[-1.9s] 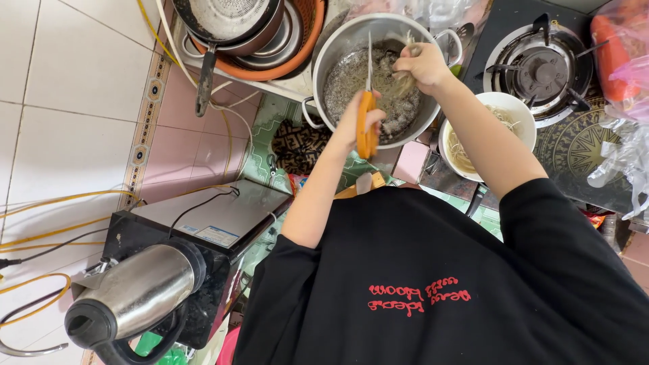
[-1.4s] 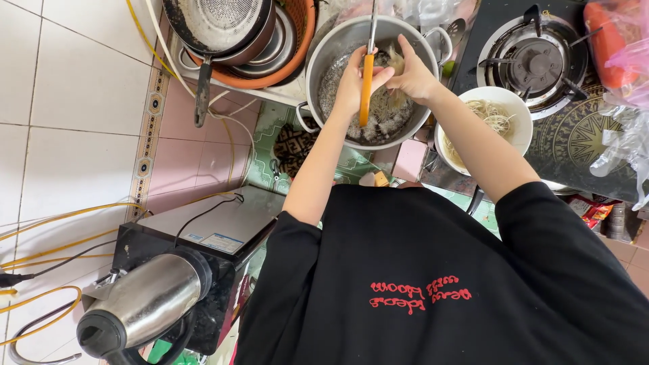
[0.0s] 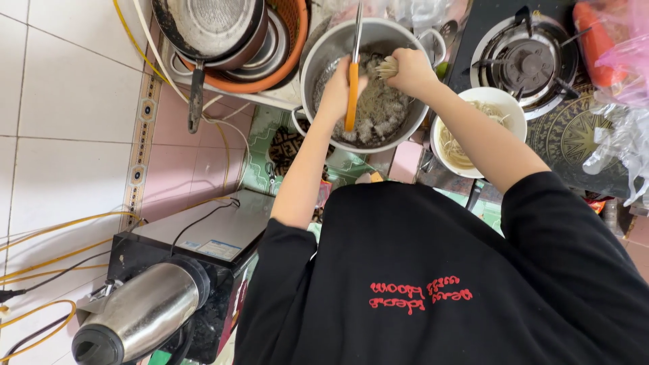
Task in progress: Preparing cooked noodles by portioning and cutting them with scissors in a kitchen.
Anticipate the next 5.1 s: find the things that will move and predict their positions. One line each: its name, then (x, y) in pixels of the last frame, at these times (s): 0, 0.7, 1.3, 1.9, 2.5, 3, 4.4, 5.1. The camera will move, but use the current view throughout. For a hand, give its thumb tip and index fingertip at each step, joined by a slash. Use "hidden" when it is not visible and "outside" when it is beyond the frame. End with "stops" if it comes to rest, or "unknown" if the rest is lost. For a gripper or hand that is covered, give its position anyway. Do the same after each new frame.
orange-handled scissors: (354, 73) (373, 105) (369, 113) (365, 126) (400, 115) (397, 117) (389, 124) (387, 125)
bunch of glass noodles: (387, 68) (379, 63) (374, 67) (400, 66) (411, 54) (405, 54) (393, 66) (393, 66)
left hand: (368, 73)/(357, 54) (381, 118)/(380, 114) (378, 123)/(380, 122) (374, 128)/(380, 124) (412, 127)/(416, 118) (409, 122)/(413, 121) (399, 134)/(405, 124) (397, 134)/(399, 124)
right hand: (388, 81)/(392, 62) (381, 85)/(393, 74) (382, 85)/(392, 75) (396, 35)/(394, 49) (409, 26)/(407, 59) (404, 30)/(402, 60) (413, 43)/(401, 64) (410, 41)/(399, 61)

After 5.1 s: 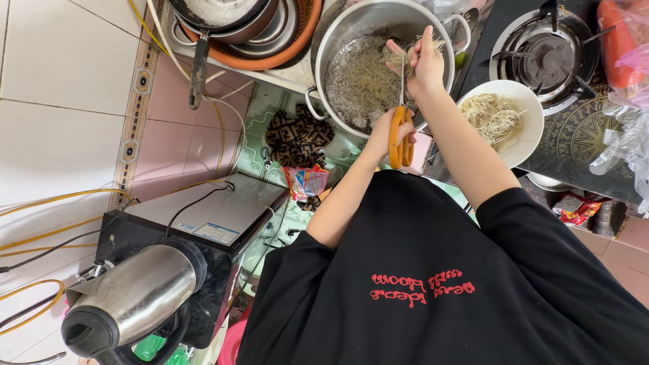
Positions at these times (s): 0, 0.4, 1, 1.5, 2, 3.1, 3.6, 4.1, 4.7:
orange-handled scissors: (401, 115) (399, 117) (404, 107) (404, 107) (376, 124) (403, 118) (403, 118) (395, 127) (363, 125)
bunch of glass noodles: (412, 54) (403, 55) (404, 58) (409, 56) (419, 63) (410, 69) (405, 63) (405, 57) (398, 78)
left hand: (411, 125)/(413, 115) (410, 125)/(411, 119) (412, 117)/(415, 106) (415, 112)/(417, 109) (387, 122)/(393, 122) (412, 129)/(417, 122) (413, 127)/(414, 128) (403, 138)/(408, 131) (372, 133)/(372, 131)
right hand: (433, 28)/(419, 49) (435, 27)/(420, 46) (434, 25)/(421, 45) (430, 29)/(418, 50) (434, 24)/(426, 46) (433, 45)/(415, 55) (426, 47)/(407, 33) (431, 42)/(410, 28) (402, 80)/(408, 56)

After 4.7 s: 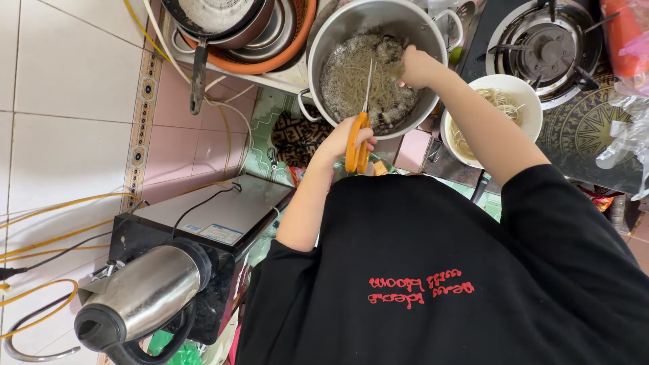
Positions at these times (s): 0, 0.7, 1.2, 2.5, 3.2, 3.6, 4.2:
orange-handled scissors: (361, 124) (384, 121) (379, 119) (341, 130) (355, 133) (377, 135) (389, 139)
left hand: (370, 131)/(371, 129) (392, 131)/(394, 119) (391, 120)/(394, 122) (351, 129)/(359, 127) (363, 134)/(371, 130) (386, 141)/(393, 134) (397, 146)/(402, 141)
right hand: (400, 77)/(406, 53) (396, 65)/(392, 58) (397, 61)/(398, 53) (389, 85)/(378, 68) (406, 113)/(400, 61) (500, 131)/(508, 104) (473, 158)/(478, 136)

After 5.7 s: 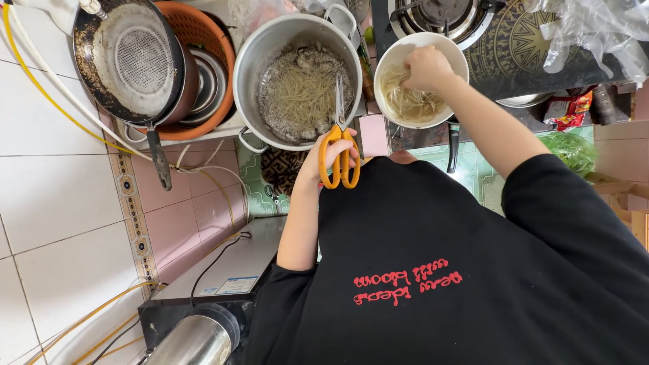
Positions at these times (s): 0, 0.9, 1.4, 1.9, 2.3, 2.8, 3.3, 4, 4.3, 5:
orange-handled scissors: (339, 136) (354, 148) (409, 133) (412, 127) (403, 142) (406, 133) (418, 151) (424, 138) (424, 151) (425, 147)
bunch of glass noodles: (412, 81) (413, 76) (426, 71) (426, 79) (428, 77) (426, 77) (460, 53) (466, 60) (474, 59) (486, 58)
left hand: (348, 140)/(354, 134) (365, 151)/(370, 148) (417, 146)/(423, 131) (418, 137)/(422, 127) (408, 147)/(416, 139) (414, 132)/(418, 136) (406, 163)/(440, 149) (430, 140)/(440, 141) (424, 161)/(445, 147) (429, 158)/(446, 144)
right hand: (406, 86)/(410, 68) (412, 80)/(413, 67) (424, 73)/(433, 66) (424, 87)/(431, 83) (430, 77)/(437, 74) (428, 78)/(434, 76) (470, 14)/(463, 32) (472, 37)/(464, 54) (488, 25)/(477, 44) (510, 11)/(495, 34)

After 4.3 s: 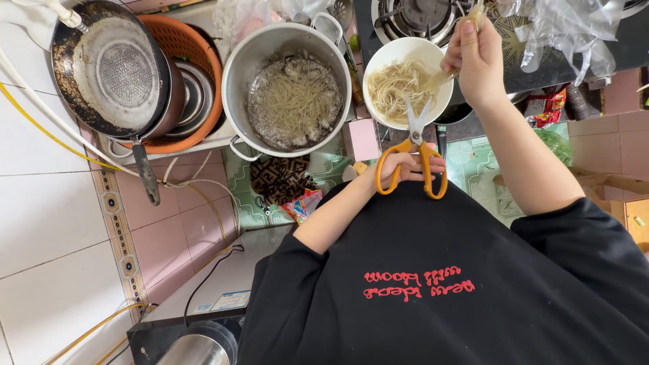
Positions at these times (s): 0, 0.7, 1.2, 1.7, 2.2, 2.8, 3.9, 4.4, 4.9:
orange-handled scissors: (414, 148) (415, 145) (417, 134) (427, 127) (419, 142) (413, 140) (321, 119) (324, 123) (321, 107)
bunch of glass noodles: (457, 56) (469, 54) (472, 52) (475, 56) (474, 54) (473, 53) (297, 53) (287, 49) (289, 50)
left hand: (415, 158)/(434, 143) (419, 154)/(434, 140) (424, 138)/(433, 136) (429, 138)/(444, 128) (420, 155)/(439, 138) (416, 147)/(431, 139) (328, 126)/(336, 108) (327, 138)/(337, 107) (330, 113)/(336, 95)
right hand: (469, 23)/(459, 41) (488, 9)/(475, 31) (490, 12)/(478, 33) (495, 14)/(482, 36) (498, 14)/(486, 37) (496, 4)/(484, 26) outside/(296, 11) outside/(285, 10) outside/(283, 12)

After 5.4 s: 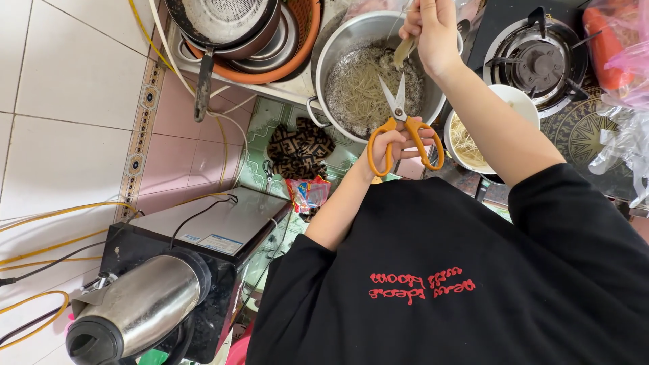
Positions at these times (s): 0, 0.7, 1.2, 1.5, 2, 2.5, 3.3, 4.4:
orange-handled scissors: (402, 125) (400, 129) (396, 110) (397, 126) (397, 107) (403, 113) (399, 101) (400, 112)
left hand: (401, 136)/(420, 118) (404, 136)/(416, 121) (403, 118)/(413, 109) (400, 132)/(414, 117) (405, 113)/(416, 106) (407, 125)/(420, 105) (407, 108)/(418, 100) (409, 119)/(413, 110)
right hand: outside/(421, 12) outside/(423, 10) outside/(422, 10) outside/(426, 5) outside/(425, 1) outside/(428, 2) outside/(435, 4) (429, 9)/(421, 26)

